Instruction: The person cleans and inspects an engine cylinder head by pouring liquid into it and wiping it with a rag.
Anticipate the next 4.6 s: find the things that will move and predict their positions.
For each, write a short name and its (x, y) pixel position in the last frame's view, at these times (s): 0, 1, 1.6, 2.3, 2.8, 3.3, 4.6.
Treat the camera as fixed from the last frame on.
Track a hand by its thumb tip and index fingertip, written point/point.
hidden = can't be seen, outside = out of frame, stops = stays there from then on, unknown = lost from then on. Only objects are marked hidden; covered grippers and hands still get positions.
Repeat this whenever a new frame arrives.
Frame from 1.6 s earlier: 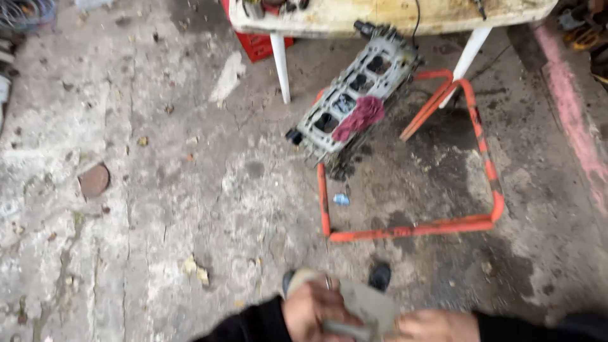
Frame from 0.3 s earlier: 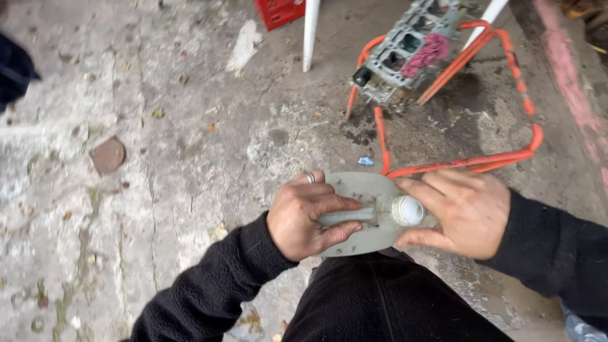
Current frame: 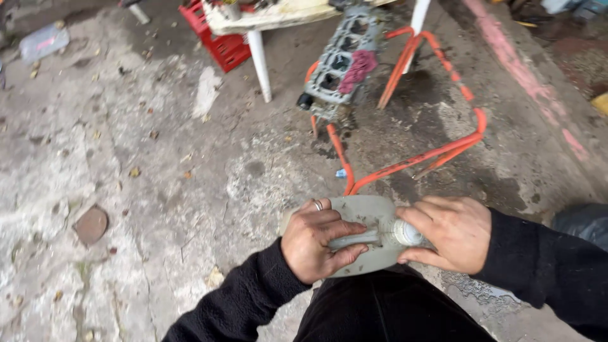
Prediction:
translucent plastic jug with white cap: (356, 236) (542, 188) (593, 117) outside (600, 17) (566, 6) (507, 39)
left hand: (363, 254)/(362, 233) outside outside outside outside outside outside
right hand: (406, 256)/(402, 212) outside outside outside outside outside (540, 12)/(552, 17)

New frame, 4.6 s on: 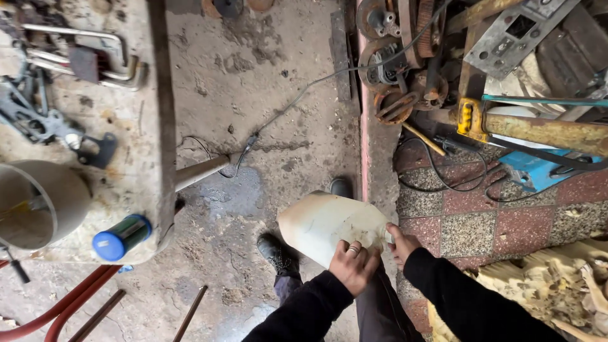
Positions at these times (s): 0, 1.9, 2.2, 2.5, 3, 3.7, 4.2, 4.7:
translucent plastic jug with white cap: (333, 228) (358, 134) stops

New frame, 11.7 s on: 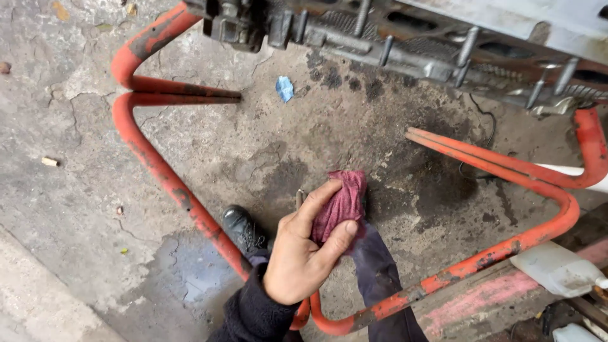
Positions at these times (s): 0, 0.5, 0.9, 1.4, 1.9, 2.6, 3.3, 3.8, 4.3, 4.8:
maroon rag: (342, 207) (345, 229) (355, 202) (385, 228) (374, 204) (372, 210) (349, 87) (360, 49) (346, 47) (348, 50)
left hand: (352, 226)/(339, 182) (316, 234)/(304, 179) (363, 267)/(353, 234) (384, 264)/(378, 236) (390, 250)/(390, 238) (354, 238)/(350, 224) (375, 118)/(369, 128) (375, 78)/(366, 47) (371, 57)/(364, 35) (385, 69)/(370, 43)

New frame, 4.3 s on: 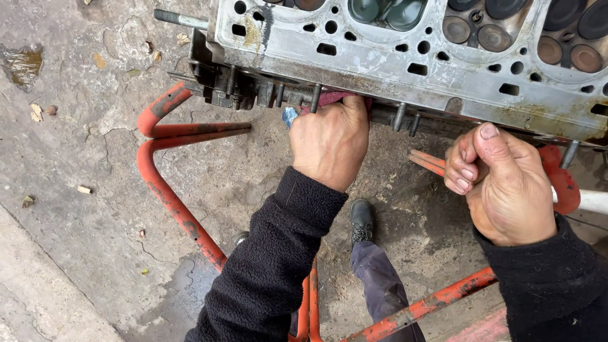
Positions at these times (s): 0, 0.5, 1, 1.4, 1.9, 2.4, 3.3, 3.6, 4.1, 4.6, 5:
maroon rag: (331, 99) (332, 102) (340, 107) (345, 101) (348, 103) (386, 116) (329, 110) (343, 180) (427, 150) (404, 95) (399, 78)
left hand: (352, 106)/(345, 89) (365, 115)/(350, 95) (371, 126)/(358, 91) (369, 119)/(361, 107) (353, 118)/(358, 103) (378, 151)/(385, 133) (313, 124)/(306, 99) (341, 212)/(356, 199) (268, 114)/(286, 100) (302, 73)/(264, 45) (308, 27)/outside
right hand: (488, 126)/(473, 160) (490, 124)/(471, 158) (491, 123)/(469, 157) (489, 123)/(470, 157) (491, 122)/(470, 160) (491, 124)/(468, 155) (433, 166)/(419, 179) (321, 200)/(338, 166) (522, 174)/(540, 171) (489, 118)/(509, 95) (458, 88)/(494, 79)

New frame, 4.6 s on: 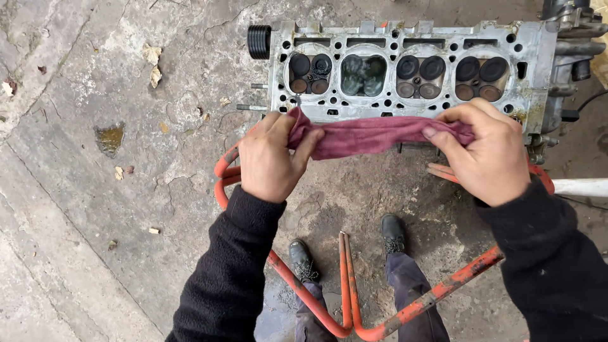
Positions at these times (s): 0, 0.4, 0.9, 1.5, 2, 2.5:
maroon rag: (375, 136) (374, 126) (380, 125) (378, 119) (374, 121) (382, 118)
left hand: (319, 133)/(298, 122) (319, 108)/(318, 96) (334, 145)/(328, 128) (328, 129)/(338, 118) (313, 128)/(320, 118) (294, 141)/(300, 107)
right hand: (427, 141)/(439, 127) (413, 125)/(430, 118) (399, 141)/(403, 130) (402, 134)/(391, 125) (409, 134)/(388, 124) (421, 143)/(392, 128)

